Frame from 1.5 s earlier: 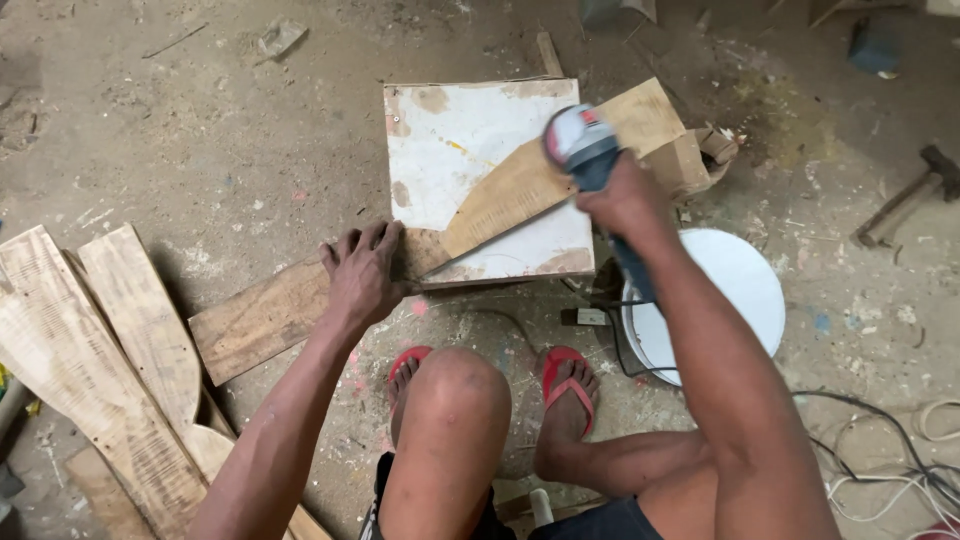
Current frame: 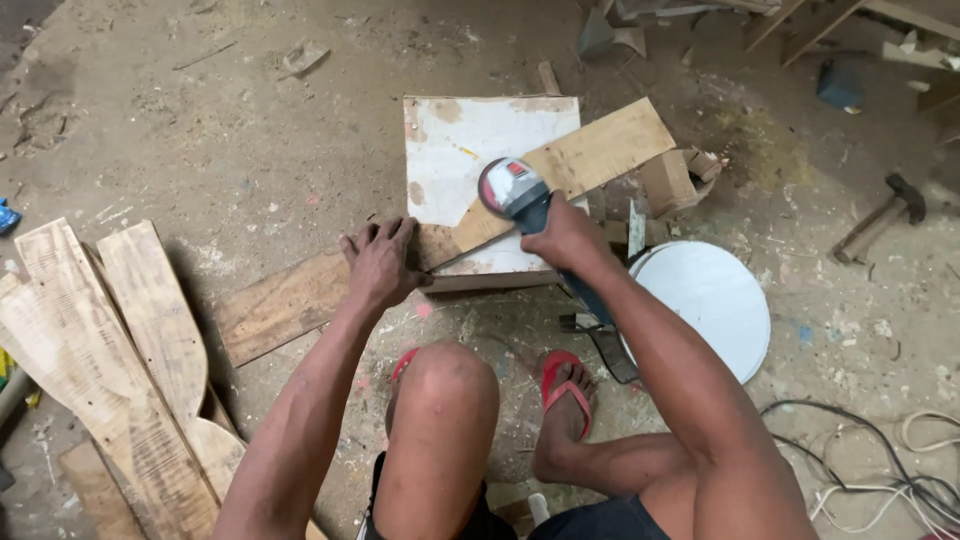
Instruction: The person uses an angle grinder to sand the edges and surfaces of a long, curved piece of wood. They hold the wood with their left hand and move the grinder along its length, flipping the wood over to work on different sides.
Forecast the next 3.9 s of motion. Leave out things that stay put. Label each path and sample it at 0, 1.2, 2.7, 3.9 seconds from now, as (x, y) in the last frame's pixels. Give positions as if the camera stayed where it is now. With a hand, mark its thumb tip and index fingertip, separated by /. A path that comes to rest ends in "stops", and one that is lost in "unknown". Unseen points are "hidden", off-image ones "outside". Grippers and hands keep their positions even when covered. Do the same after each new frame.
angle grinder: (546, 228) (614, 243) (706, 196) (799, 266)
left hand: (425, 282)/(413, 222) (427, 282)/(417, 220) (429, 276)/(416, 219) (473, 238)/(469, 211)
right hand: (516, 243)/(550, 214) (586, 244)/(637, 215) (680, 187)/(700, 185) (775, 257)/(782, 255)

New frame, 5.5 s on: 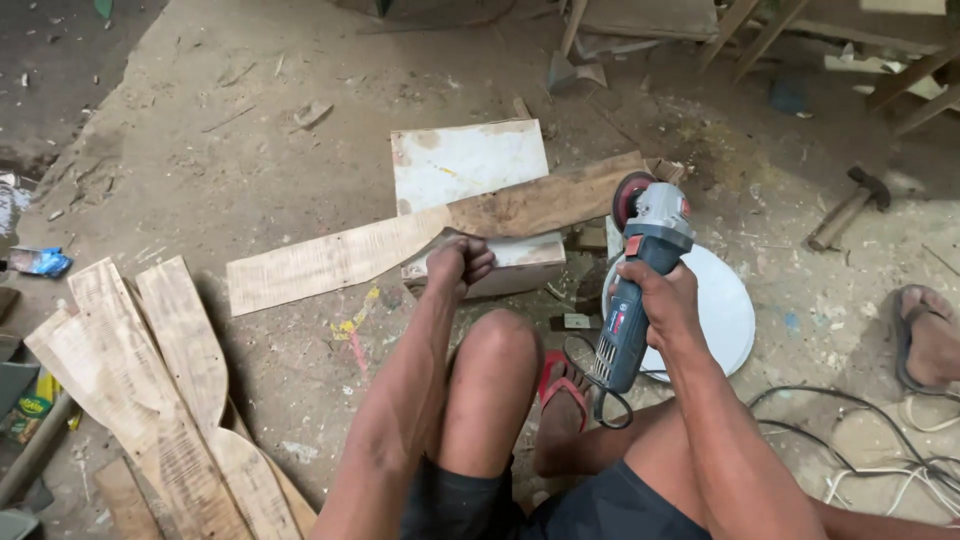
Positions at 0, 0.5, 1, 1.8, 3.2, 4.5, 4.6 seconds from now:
angle grinder: (642, 278) (606, 276) (565, 259) (526, 247) (660, 189) (524, 233) (510, 237)
long curved wooden board: (447, 219) (453, 233) (455, 235) (458, 242) (456, 243) stops
left hand: (462, 241)/(470, 238) (427, 284)/(429, 230) (419, 301)/(410, 246) (417, 312)/(411, 251) (403, 306)/(410, 248) (407, 313)/(401, 252) (409, 313)/(401, 251)
right hand: (620, 266)/(637, 266) (584, 269)/(608, 267) (533, 261)/(575, 251) (496, 252)/(539, 229) (645, 181)/(654, 183) (485, 242)/(521, 225) (474, 247)/(510, 230)

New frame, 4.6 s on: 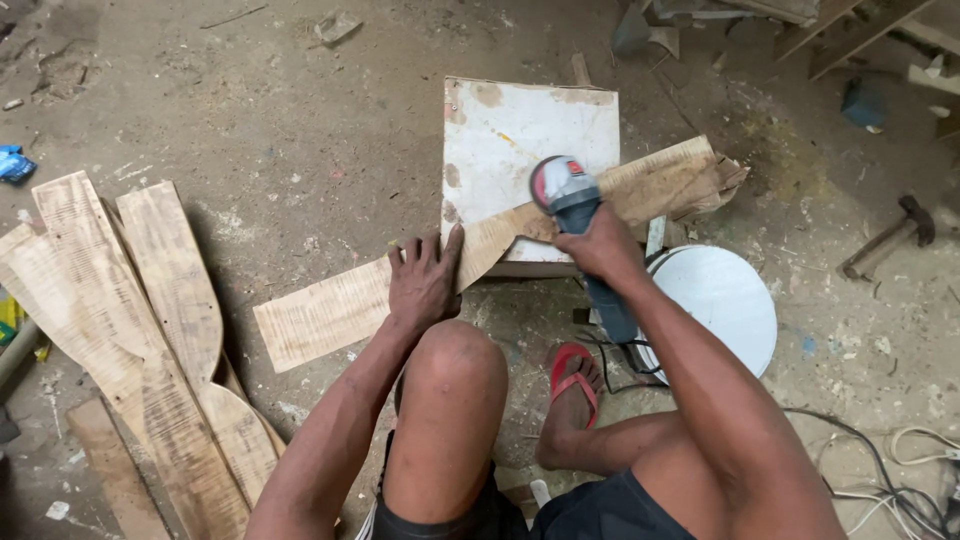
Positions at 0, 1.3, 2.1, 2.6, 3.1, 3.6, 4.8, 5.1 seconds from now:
angle grinder: (588, 235) (695, 226) (663, 225) (737, 205) (641, 241) (659, 255) (681, 243) (583, 254)
right hand: (548, 241)/(584, 225) (659, 216)/(695, 215) (625, 221)/(661, 211) (712, 198)/(737, 196) (607, 248)/(639, 234) (622, 261)/(668, 243) (649, 240)/(682, 229) (561, 260)/(593, 236)

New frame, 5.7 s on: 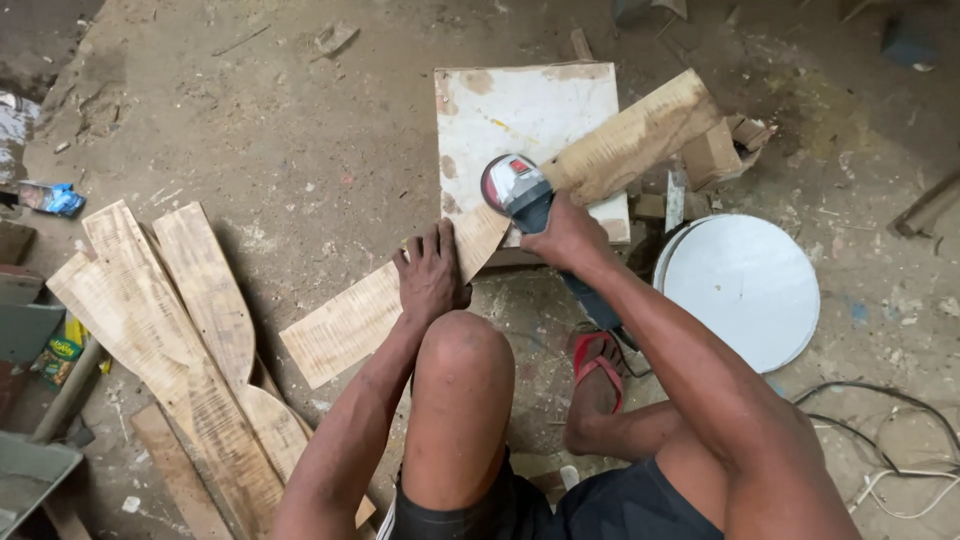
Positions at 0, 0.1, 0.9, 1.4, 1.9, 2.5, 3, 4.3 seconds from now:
angle grinder: (546, 228) (563, 217) (561, 254) (661, 229) (591, 233) (606, 218) (625, 228) (617, 244)
right hand: (523, 241)/(557, 208) (536, 234)/(574, 199) (534, 262)/(576, 239) (634, 229)/(674, 212) (559, 247)/(598, 226) (570, 225)/(617, 198) (588, 238)/(629, 218) (589, 253)/(629, 229)

